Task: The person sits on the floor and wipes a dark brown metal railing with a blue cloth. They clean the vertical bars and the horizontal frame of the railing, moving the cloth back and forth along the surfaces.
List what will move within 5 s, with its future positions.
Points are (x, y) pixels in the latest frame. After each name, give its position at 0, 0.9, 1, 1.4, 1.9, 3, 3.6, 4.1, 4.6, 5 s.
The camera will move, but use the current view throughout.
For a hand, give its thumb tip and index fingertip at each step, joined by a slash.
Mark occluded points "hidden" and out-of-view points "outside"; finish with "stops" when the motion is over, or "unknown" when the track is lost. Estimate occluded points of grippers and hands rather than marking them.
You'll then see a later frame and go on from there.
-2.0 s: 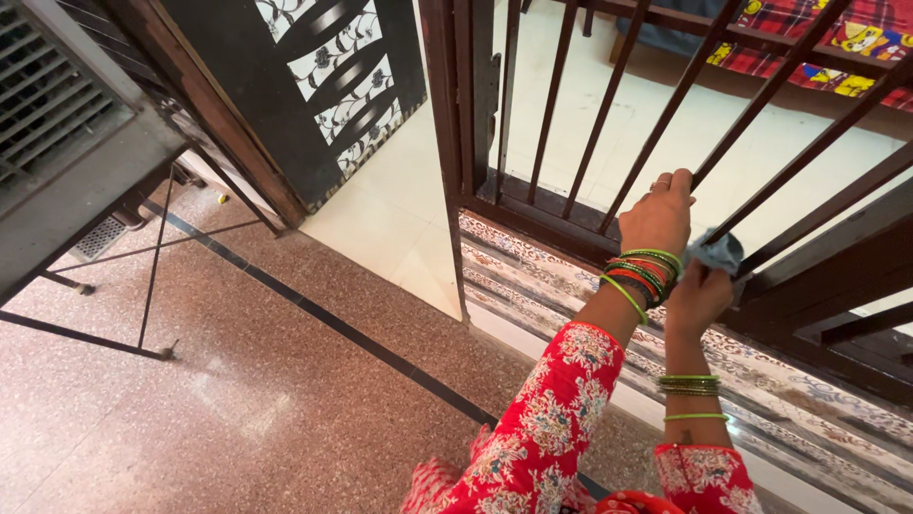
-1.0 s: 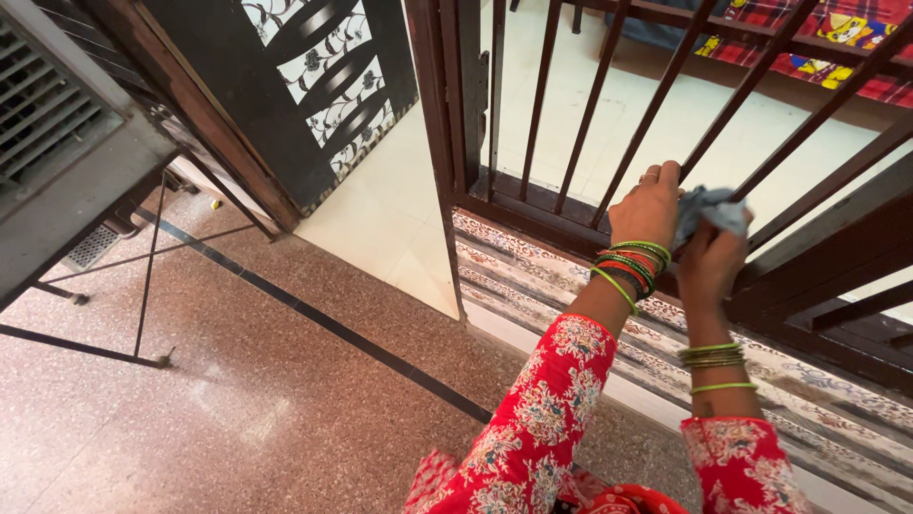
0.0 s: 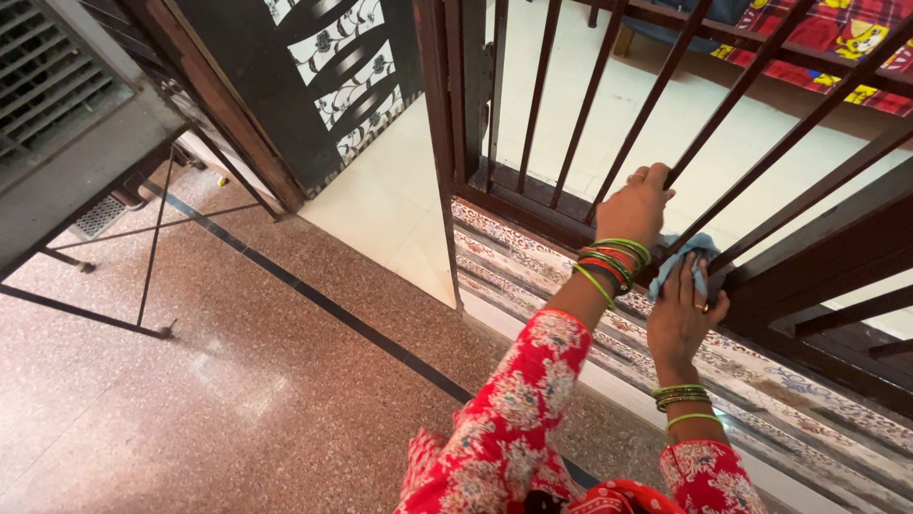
blue cloth: (685, 264) (627, 226) (621, 222) (670, 259) (648, 253) (664, 248) (584, 225) (551, 189) (535, 189) (539, 228)
left hand: (670, 190)/(659, 181) (618, 191)/(604, 189) (618, 189)/(604, 188) (621, 192)/(607, 187) (622, 191)/(607, 187) (545, 217)/(541, 195) (519, 132)/(502, 118) (525, 136)/(516, 134) (524, 136)/(517, 122) (524, 143)/(521, 125)
right hand: (662, 297)/(679, 261) (564, 254)/(579, 238) (567, 263)/(579, 239) (654, 287)/(663, 255) (639, 285)/(638, 251) (655, 275)/(657, 246) (585, 255)/(577, 216) (535, 227)/(530, 206) (522, 229)/(523, 204) (543, 256)/(524, 226)

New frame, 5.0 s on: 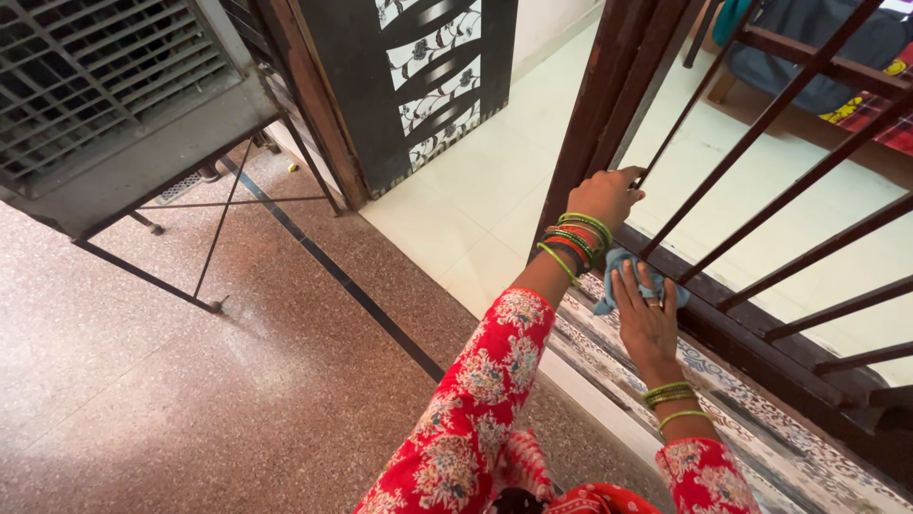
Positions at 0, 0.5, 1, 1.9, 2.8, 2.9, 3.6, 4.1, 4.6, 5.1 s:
blue cloth: (632, 278) (609, 260) (666, 311) (591, 247) (677, 85) (730, 46) (613, 219) (706, 44) (668, 112) (659, 222)
left hand: (642, 190)/(640, 171) (622, 205)/(625, 191) (625, 211)/(628, 192) (588, 246)/(574, 237) (674, 128)/(699, 94) (692, 101)/(705, 86) (595, 249)/(601, 232) (662, 99)/(684, 84) (650, 152)/(657, 136) (676, 258)/(673, 229)
right hand: (630, 308)/(616, 273) (579, 278)/(575, 263) (663, 336)/(639, 304) (626, 276)/(656, 249) (656, 306)/(712, 275) (656, 305)/(712, 274) (657, 311)/(712, 281) (651, 309)/(703, 281) (652, 307)/(708, 276) (658, 302)/(709, 272)

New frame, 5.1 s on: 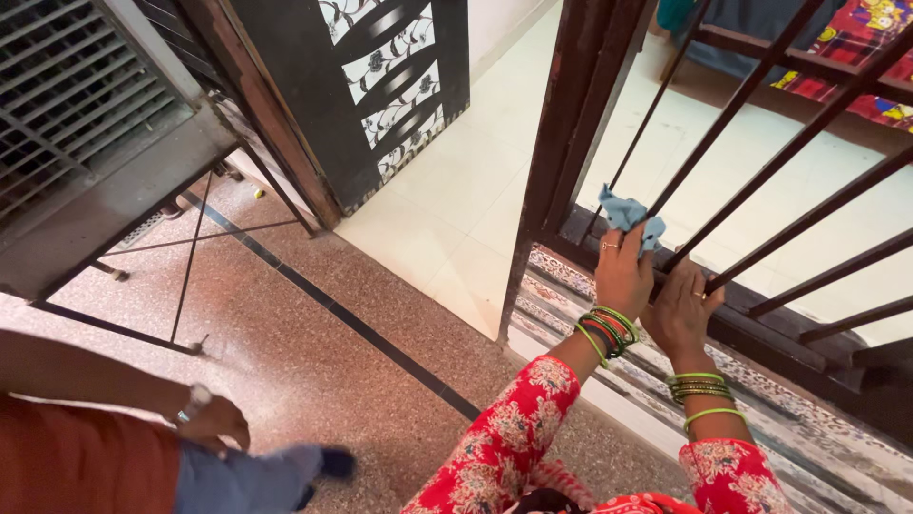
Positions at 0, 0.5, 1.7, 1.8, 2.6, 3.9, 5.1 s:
blue cloth: (631, 217) (637, 206) (677, 153) (655, 181) (619, 226) (625, 180) (658, 70)
left hand: (651, 251)/(645, 223) (653, 231)/(649, 198) (686, 186)/(680, 145) (664, 211)/(658, 174) (621, 251)/(624, 225) (631, 223)/(646, 188) (620, 113)/(647, 65)

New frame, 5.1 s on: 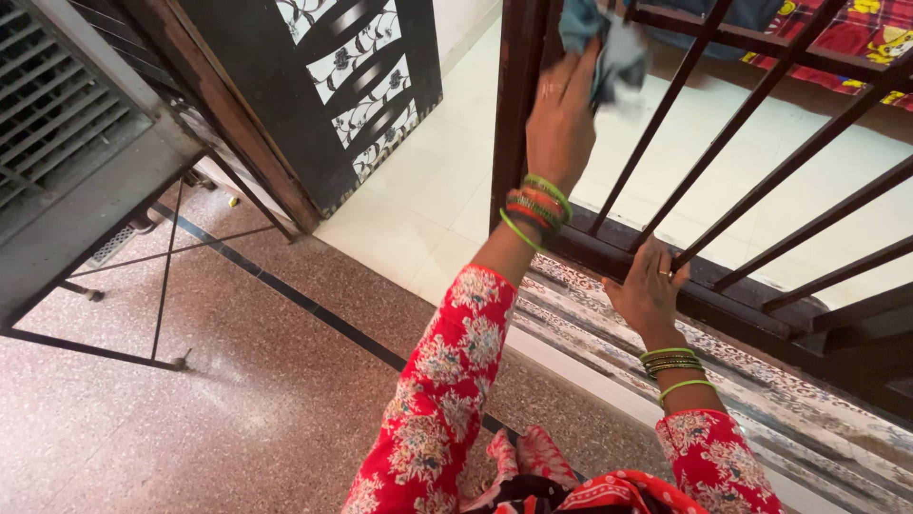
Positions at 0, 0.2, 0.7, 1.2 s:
blue cloth: (605, 46) (577, 140) (562, 175) (591, 9)
left hand: (572, 92)/(592, 41) (563, 179)/(571, 148) (544, 195)/(552, 183) (571, 71)/(581, 31)

